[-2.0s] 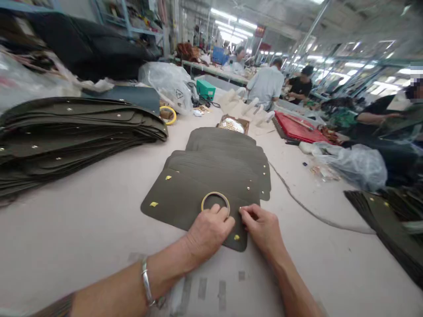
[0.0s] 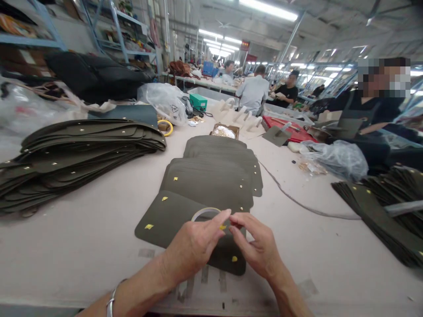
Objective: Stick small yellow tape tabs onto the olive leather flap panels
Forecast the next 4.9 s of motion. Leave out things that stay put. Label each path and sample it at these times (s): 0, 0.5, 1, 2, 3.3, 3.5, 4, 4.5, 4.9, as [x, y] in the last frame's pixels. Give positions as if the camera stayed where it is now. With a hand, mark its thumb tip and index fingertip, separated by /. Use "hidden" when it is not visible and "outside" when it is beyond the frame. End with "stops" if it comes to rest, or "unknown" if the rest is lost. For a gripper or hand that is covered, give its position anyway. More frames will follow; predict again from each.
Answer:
thin roll of yellow tape: [208, 218] [214, 216] [224, 204] [213, 203] [223, 214] [224, 213] [224, 205] stops
left hand: [221, 231]/[229, 212] [225, 228]/[226, 232] [235, 217]/[235, 222] [225, 217]/[225, 218] [235, 225]/[243, 207] [236, 229]/[244, 212] [236, 217]/[234, 226] [235, 217]/[234, 221] [233, 223]/[232, 225]
right hand: [236, 230]/[229, 222] [240, 230]/[233, 233] [245, 209]/[245, 212] [246, 213]/[243, 214] [246, 228]/[241, 222] [244, 228]/[238, 228] [246, 221]/[243, 225] [250, 206]/[250, 209] [243, 205]/[243, 211]

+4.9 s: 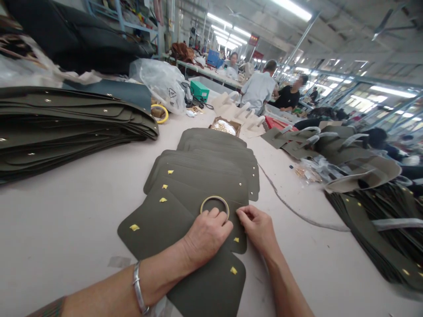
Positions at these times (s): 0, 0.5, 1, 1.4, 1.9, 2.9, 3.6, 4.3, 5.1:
thin roll of yellow tape: [215, 209] [213, 210] [210, 213] [217, 217] [218, 214] [217, 200] [215, 201] [217, 202] [218, 204]
olive leather flap panel: [200, 193] [200, 193] [196, 207] [190, 207] stops
olive leather flap panel: hidden hidden [205, 189] [205, 189] [205, 189] [205, 189] [201, 190] [197, 197] [195, 196]
left hand: [226, 230]/[224, 232] [224, 229]/[223, 233] [225, 229]/[225, 232] [230, 230]/[242, 211] [230, 228]/[229, 230] [227, 219]/[224, 222] [226, 217]/[224, 220] [229, 216]/[235, 209] [230, 219]/[227, 226]
right hand: [238, 210]/[238, 216] [242, 217]/[240, 220] [238, 220]/[237, 226] [245, 230]/[239, 223] [242, 233]/[235, 234] [241, 209]/[239, 213] [241, 210]/[239, 210] [242, 224]/[236, 227] [237, 215]/[235, 220]

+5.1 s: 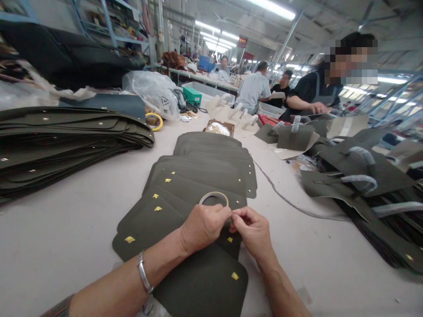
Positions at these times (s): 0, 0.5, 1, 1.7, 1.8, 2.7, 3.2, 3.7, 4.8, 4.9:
thin roll of yellow tape: [214, 203] [214, 202] [213, 203] [210, 197] [207, 195] [208, 198] [208, 198] [208, 198] [186, 167] [198, 175]
olive leather flap panel: [185, 271] [185, 271] [185, 271] [185, 271] [185, 271] [184, 274] [183, 274] [182, 275] [185, 241] [185, 241]
olive leather flap panel: [205, 186] [205, 186] [205, 186] [199, 194] [198, 195] hidden hidden hidden hidden hidden
left hand: [227, 218]/[225, 224] [225, 220]/[224, 223] [223, 221]/[223, 224] [219, 212]/[220, 215] [216, 210]/[219, 212] [217, 213]/[218, 213] [217, 213]/[219, 212] [218, 211]/[219, 212] [188, 177]/[194, 175] [199, 183]/[207, 179]
right hand: [234, 213]/[233, 218] [237, 203]/[237, 206] [241, 205]/[240, 208] [236, 215]/[235, 219] [237, 221]/[236, 226] [236, 247]/[231, 248] [238, 280]/[233, 283] [245, 289]/[241, 267] [237, 236]/[231, 230] [238, 219]/[233, 215]

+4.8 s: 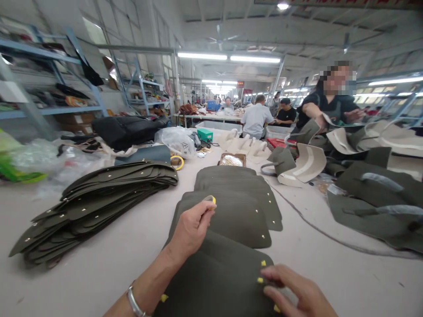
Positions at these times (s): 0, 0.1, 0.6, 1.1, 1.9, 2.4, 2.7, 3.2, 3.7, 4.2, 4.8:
thin roll of yellow tape: [209, 203] [220, 210] [237, 213] [238, 212] [238, 217] [239, 219] [239, 219] [238, 219] [239, 217] [243, 220] [238, 222]
olive leather flap panel: [225, 224] [225, 224] [225, 224] [225, 224] [225, 224] [225, 224] [225, 224] [218, 227] [212, 232] stops
left hand: [211, 212]/[216, 210] [222, 218]/[229, 213] [247, 223]/[252, 207] [250, 221]/[252, 223] [251, 232]/[250, 236] [251, 233]/[251, 236] [250, 233]/[250, 236] [250, 233]/[250, 236] [251, 228]/[258, 218] [255, 234]/[257, 232] [252, 237]/[251, 241]
right hand: [268, 276]/[261, 269] [266, 255]/[260, 251] [257, 223]/[251, 220] [260, 221]/[254, 223] [269, 229]/[270, 235] [264, 234]/[261, 236] [270, 236]/[269, 236] [263, 235]/[262, 240] [269, 243]/[266, 245] [264, 234]/[258, 236] [267, 233]/[268, 236]

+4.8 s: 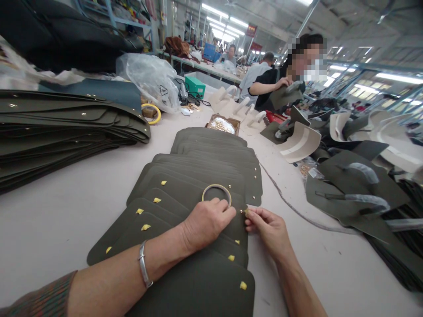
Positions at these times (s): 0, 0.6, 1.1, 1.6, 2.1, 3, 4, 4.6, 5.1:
thin roll of yellow tape: [217, 197] [216, 196] [215, 197] [214, 186] [221, 194] [206, 201] [203, 208] [202, 208] [202, 204]
olive leather flap panel: [196, 194] [196, 194] [194, 197] [187, 205] [183, 209] [183, 209] hidden hidden hidden
olive leather flap panel: hidden hidden hidden [194, 189] [194, 189] [194, 189] [194, 189] [180, 207] [176, 217]
left hand: [230, 214]/[228, 218] [226, 214]/[224, 217] [225, 214]/[224, 217] [225, 199]/[229, 199] [233, 210]/[240, 199] [216, 220]/[217, 222] [211, 227]/[215, 228] [212, 227]/[215, 228] [213, 220]/[217, 222]
right hand: [246, 211]/[245, 212] [241, 211]/[243, 207] [241, 211]/[236, 212] [238, 232]/[238, 241] [243, 211]/[235, 212] [238, 219]/[238, 222] [238, 237]/[236, 235] [232, 235]/[230, 238] [242, 242]/[231, 240]

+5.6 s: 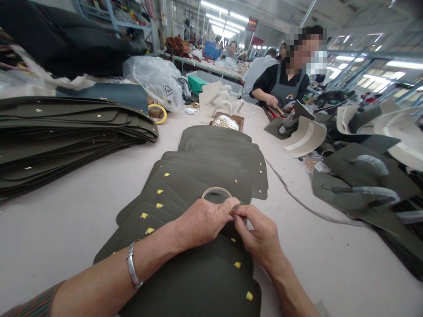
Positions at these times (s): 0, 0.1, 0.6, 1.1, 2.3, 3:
thin roll of yellow tape: [217, 197] [217, 197] [222, 198] [214, 197] [214, 198] [209, 187]
olive leather flap panel: [200, 188] [200, 188] [200, 188] [200, 188] [194, 190] [189, 194]
left hand: [230, 218]/[237, 206] [230, 216]/[234, 211] [234, 217]/[231, 222] [226, 214]/[225, 217] [224, 214]/[225, 217] [215, 204]/[221, 205]
right hand: [240, 217]/[232, 217] [241, 217]/[233, 219] [244, 206]/[245, 212] [240, 211]/[239, 215] [246, 220]/[239, 213] [252, 211]/[243, 203]

